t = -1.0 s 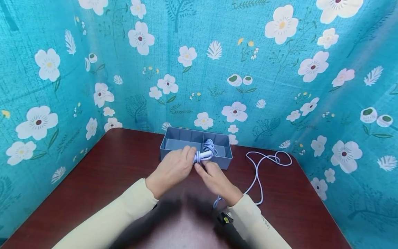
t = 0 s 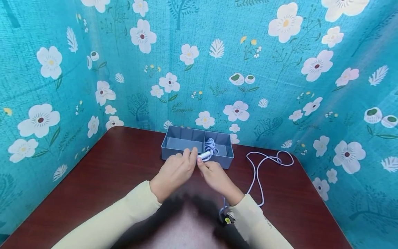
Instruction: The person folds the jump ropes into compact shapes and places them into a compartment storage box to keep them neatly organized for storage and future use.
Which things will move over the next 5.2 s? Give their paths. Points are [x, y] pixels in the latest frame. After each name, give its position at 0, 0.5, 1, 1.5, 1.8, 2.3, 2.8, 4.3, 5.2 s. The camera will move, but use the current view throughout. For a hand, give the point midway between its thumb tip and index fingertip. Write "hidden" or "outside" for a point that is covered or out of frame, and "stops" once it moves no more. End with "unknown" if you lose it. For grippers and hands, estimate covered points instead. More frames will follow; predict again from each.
light blue jump rope: [203, 156] [197, 156] [196, 160] [200, 168] [201, 170] [201, 169] [199, 167] [186, 141] [198, 163]
left hand: [196, 154] [189, 156] [188, 158] [192, 166] [193, 167] [195, 167] [194, 164] [179, 141] [190, 160]
right hand: [203, 168] [200, 176] [205, 169] [206, 166] [208, 164] [207, 163] [205, 162] [188, 184] [208, 153]

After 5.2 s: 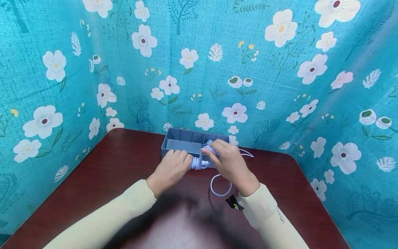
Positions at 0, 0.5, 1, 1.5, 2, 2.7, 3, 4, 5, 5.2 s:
light blue jump rope: [197, 163] [202, 169] [199, 162] [193, 154] [189, 151] [187, 146] [187, 143] [190, 149] [201, 164] [201, 161]
left hand: [189, 161] [195, 166] [191, 157] [185, 152] [182, 149] [180, 145] [179, 143] [181, 149] [195, 158] [194, 155]
right hand: [208, 153] [214, 142] [212, 147] [206, 159] [197, 165] [197, 168] [199, 164] [208, 165] [213, 144] [213, 146]

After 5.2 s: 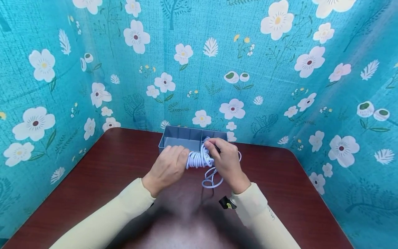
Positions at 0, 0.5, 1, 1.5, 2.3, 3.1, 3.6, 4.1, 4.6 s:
light blue jump rope: [197, 160] [195, 157] [191, 163] [195, 173] [197, 180] [178, 145] [175, 133] [172, 131] [178, 140]
left hand: [190, 154] [189, 152] [188, 158] [192, 166] [194, 172] [175, 142] [167, 136] [166, 137] [170, 143]
right hand: [209, 143] [205, 153] [213, 161] [211, 153] [210, 147] [208, 171] [198, 166] [193, 167] [190, 179]

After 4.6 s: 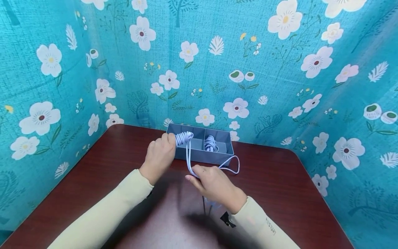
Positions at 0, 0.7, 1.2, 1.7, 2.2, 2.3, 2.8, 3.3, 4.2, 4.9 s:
light blue jump rope: [183, 138] [198, 163] [202, 176] [196, 166] [190, 153] [189, 151] [183, 138] [185, 146] [196, 172] [193, 162]
left hand: [175, 142] [190, 160] [196, 168] [191, 158] [184, 149] [182, 147] [174, 138] [177, 141] [190, 162] [188, 155]
right hand: [194, 178] [210, 153] [206, 149] [201, 158] [194, 171] [192, 173] [197, 178] [206, 172] [202, 151] [202, 152]

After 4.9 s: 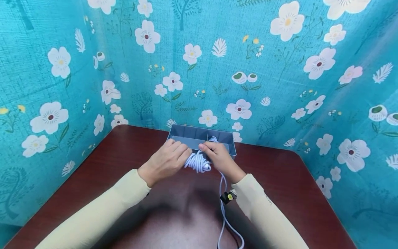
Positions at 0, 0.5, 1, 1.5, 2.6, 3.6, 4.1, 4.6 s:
light blue jump rope: [197, 162] [193, 148] [191, 145] [191, 142] [200, 161] [202, 165] [201, 156] [193, 140]
left hand: [191, 154] [187, 143] [184, 139] [182, 138] [194, 155] [196, 158] [195, 150] [185, 135]
right hand: [205, 151] [199, 162] [190, 173] [191, 180] [204, 152] [206, 155] [202, 155] [194, 171]

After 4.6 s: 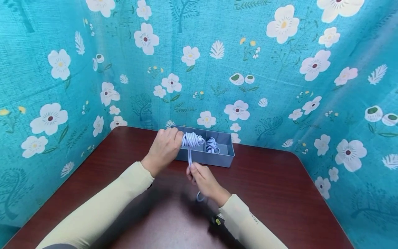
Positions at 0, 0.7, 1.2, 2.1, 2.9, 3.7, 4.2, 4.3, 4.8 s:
light blue jump rope: [191, 140] [187, 142] [195, 159] [202, 168] [191, 143] [193, 154] [204, 171] stops
left hand: [183, 135] [179, 141] [190, 153] [196, 158] [181, 139] [187, 150] [196, 163] [196, 164] [196, 161]
right hand: [192, 172] [199, 168] [202, 154] [203, 156] [194, 166] [196, 168] [207, 150] [209, 146] [214, 145]

